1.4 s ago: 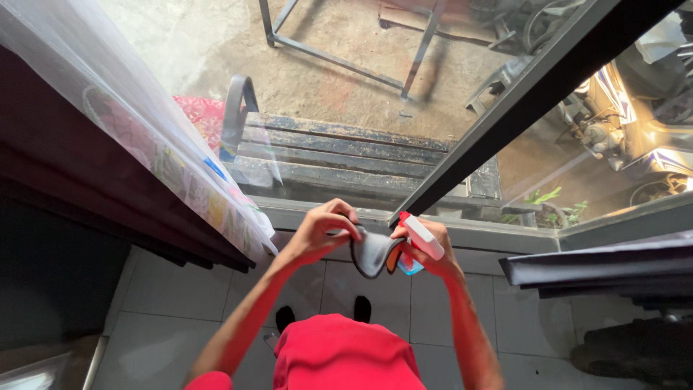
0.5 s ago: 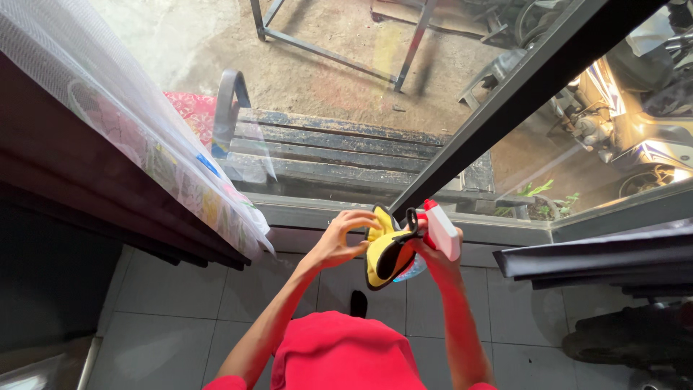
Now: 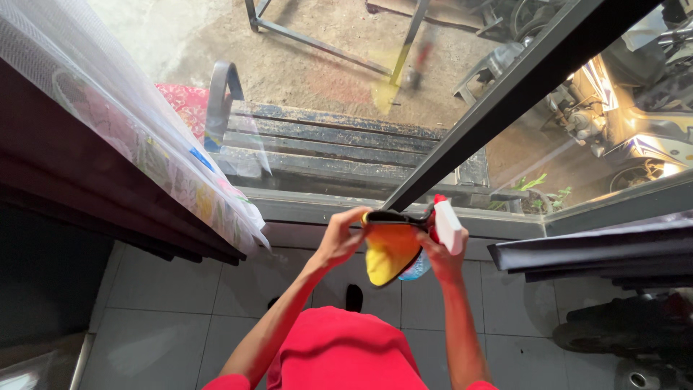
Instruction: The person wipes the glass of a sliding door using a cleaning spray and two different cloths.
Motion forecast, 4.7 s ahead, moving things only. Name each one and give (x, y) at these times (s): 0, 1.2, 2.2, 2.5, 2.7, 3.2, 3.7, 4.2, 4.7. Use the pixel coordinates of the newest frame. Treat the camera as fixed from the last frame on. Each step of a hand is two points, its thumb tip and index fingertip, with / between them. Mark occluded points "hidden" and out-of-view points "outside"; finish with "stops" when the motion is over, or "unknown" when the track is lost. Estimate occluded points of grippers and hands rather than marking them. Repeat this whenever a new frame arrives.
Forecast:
yellow and grey microfiber cloth: (390, 248) (305, 222) (322, 167) (396, 219) (385, 189) (410, 215) (404, 177) (457, 44) (468, 19)
spray bottle of blue glass cleaner: (435, 238) (422, 179) (351, 215) (356, 220) (355, 225) (353, 215) (367, 191) (347, 172) (285, 178)
left hand: (373, 231)/(378, 213) (299, 216)/(308, 198) (340, 228)/(338, 185) (368, 238)/(367, 220) (373, 231)/(378, 211) (365, 232)/(377, 218) (382, 205)/(395, 170) (364, 176)/(362, 151) (309, 170)/(297, 161)
right hand: (418, 227)/(425, 225) (421, 154)/(423, 149) (327, 207)/(337, 182) (332, 225)/(347, 191) (370, 232)/(379, 191) (423, 205)/(413, 192) (418, 173)/(424, 155) (462, 53)/(484, 26) (417, 33)/(479, 2)

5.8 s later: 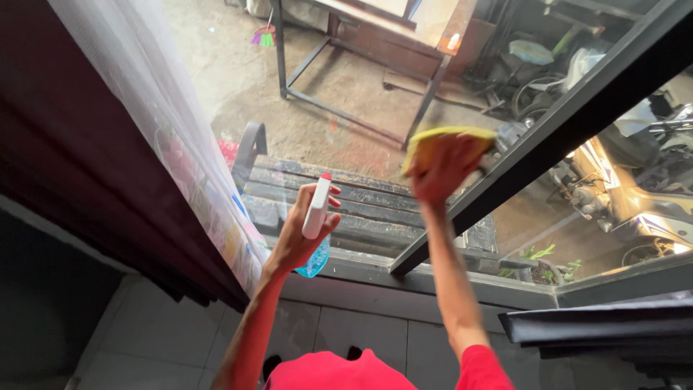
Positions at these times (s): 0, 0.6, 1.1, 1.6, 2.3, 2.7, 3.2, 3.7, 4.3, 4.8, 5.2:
yellow and grey microfiber cloth: (446, 148) (442, 172) (487, 97) (331, 129) (381, 95) (322, 139) (393, 108) (325, 128) (340, 124) (283, 82) (249, 136)
spray bottle of blue glass cleaner: (314, 226) (370, 231) (327, 231) (252, 223) (215, 212) (202, 208) (190, 206) (189, 202) (165, 219) (137, 196) (144, 197)
white sheer curtain: (173, 135) (173, 135) (173, 135) (173, 135) (140, 114) (140, 131) (145, 148) (132, 140) (128, 154) (112, 135) (107, 147)
left hand: (339, 219)/(330, 189) (383, 215)/(376, 195) (340, 213)/(336, 187) (274, 209)/(275, 180) (234, 198)/(238, 173) (220, 189)/(218, 171) (211, 183)/(208, 167) (208, 182)/(200, 172) (180, 197)/(176, 168) (151, 173)/(145, 131) (156, 177)/(150, 133)
right hand: (416, 158)/(448, 134) (411, 176)/(446, 151) (446, 106)/(503, 80) (303, 141)/(324, 115) (348, 104)/(394, 81) (302, 156)/(306, 131) (343, 120)/(379, 93) (299, 140)/(303, 114) (312, 136)/(325, 107) (259, 98)/(255, 65) (242, 156)/(223, 132)

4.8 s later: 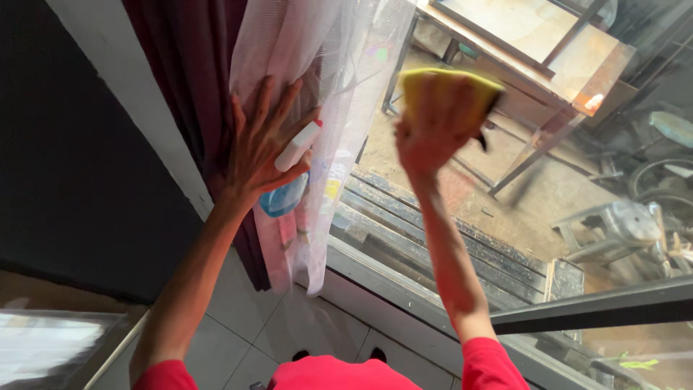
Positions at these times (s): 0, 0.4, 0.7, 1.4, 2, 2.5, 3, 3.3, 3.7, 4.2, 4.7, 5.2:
yellow and grey microfiber cloth: (449, 101) (385, 141) (427, 90) (462, 160) (382, 114) (415, 181) (368, 146) (407, 155) (535, 206) (417, 175) (485, 166) (494, 207)
spray bottle of blue glass cleaner: (290, 170) (293, 173) (294, 174) (292, 176) (295, 174) (294, 166) (299, 168) (300, 172) (299, 173) (315, 202) (363, 228) (392, 258)
white sheer curtain: (314, 114) (303, 123) (310, 116) (306, 111) (309, 112) (316, 118) (313, 112) (317, 110) (314, 110) (328, 129) (377, 150) (402, 152)
left hand: (307, 153)/(318, 114) (308, 158)/(320, 117) (313, 159)/(322, 119) (308, 162)/(317, 127) (311, 162)/(326, 121) (313, 152)/(322, 118) (312, 154)/(325, 119) (313, 157)/(323, 122) (310, 154)/(320, 125) (321, 180)/(326, 144) (372, 209)/(373, 170) (402, 237)/(409, 198)
right hand: (415, 109)/(433, 79) (370, 157)/(364, 130) (392, 104)/(407, 74) (426, 160)/(445, 139) (356, 143)/(368, 110) (397, 187)/(399, 168) (352, 162)/(355, 146) (390, 164)/(393, 146) (497, 200)/(541, 187) (405, 193)/(412, 170) (456, 179)/(476, 156) (466, 213)/(481, 191)

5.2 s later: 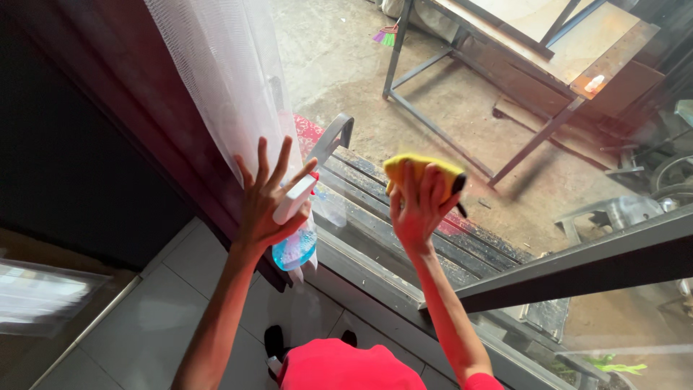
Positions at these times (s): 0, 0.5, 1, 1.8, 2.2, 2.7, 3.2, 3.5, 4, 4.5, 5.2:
yellow and grey microfiber cloth: (423, 180) (389, 134) (454, 124) (458, 96) (610, 176) (617, 167) (541, 99) (620, 187) outside (471, 93) (642, 189)
spray bottle of blue glass cleaner: (295, 222) (318, 217) (308, 208) (331, 216) (370, 228) (414, 247) (408, 247) (442, 239) (446, 247) (408, 228) (478, 226)
left hand: (308, 203)/(315, 165) (332, 197)/(343, 160) (325, 190)/(337, 155) (355, 202)/(370, 170) (398, 211)/(408, 183) (439, 226)/(449, 191) (438, 222)/(451, 187) (472, 220)/(493, 183) (475, 233)/(497, 197) (434, 203)/(449, 167) (517, 198)/(548, 158)
right hand: (397, 186)/(409, 163) (376, 151)/(377, 124) (412, 137)/(436, 107) (422, 103)/(443, 72) (546, 175)/(611, 155) (550, 167)/(616, 145) (491, 116)/(521, 79) (558, 181)/(634, 163) (622, 123)/outside (435, 110)/(446, 77) (582, 179)/(662, 156)

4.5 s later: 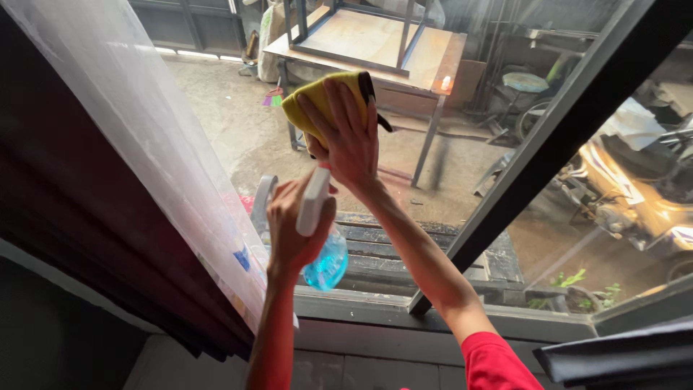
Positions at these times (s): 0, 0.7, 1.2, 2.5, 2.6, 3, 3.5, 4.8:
yellow and grey microfiber cloth: (329, 106) (471, 128) (435, 100) (433, 77) (403, 75) (388, 69) (484, 88) (236, 89)
spray bottle of blue glass cleaner: (319, 230) (367, 201) (290, 192) (285, 191) (285, 192) (324, 190) (394, 193) (232, 201)
left hand: (332, 200)/(329, 165) (383, 166)/(388, 127) (307, 154)/(309, 120) (308, 150)/(312, 116) (309, 151)/(312, 117) (348, 148)/(351, 112) (417, 153)/(422, 115) (239, 159)/(229, 124)
right hand: (310, 130)/(302, 100) (434, 138)/(470, 101) (393, 109)/(432, 72) (393, 91)/(439, 51) (362, 92)/(389, 48) (349, 95)/(370, 43) (432, 102)/(484, 59) (232, 118)/(205, 82)

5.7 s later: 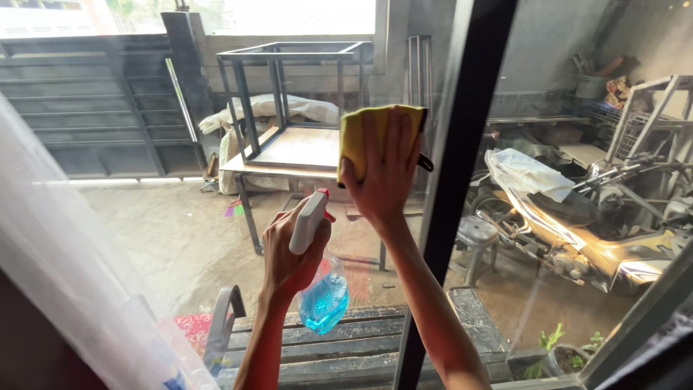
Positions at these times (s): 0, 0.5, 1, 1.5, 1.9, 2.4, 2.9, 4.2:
yellow and grey microfiber cloth: (381, 142) (386, 250) (408, 190) (398, 277) (393, 245) (343, 274) (390, 270) (420, 341)
spray bottle of blue glass cleaner: (317, 261) (355, 276) (353, 292) (348, 297) (319, 304) (278, 308) (308, 336) outside
left hand: (326, 222)/(327, 194) (366, 239)/(365, 213) (369, 262)/(366, 239) (365, 271)/(362, 246) (334, 278)/(332, 257) (294, 282)/(296, 267) (326, 315)/(328, 306) (457, 381)/(432, 362)
right hand: (348, 158)/(370, 118) (363, 260)/(382, 231) (379, 207)/(400, 174) (373, 290)/(389, 266) (366, 264)/(386, 234) (322, 292)/(326, 267) (382, 286)/(384, 266) outside

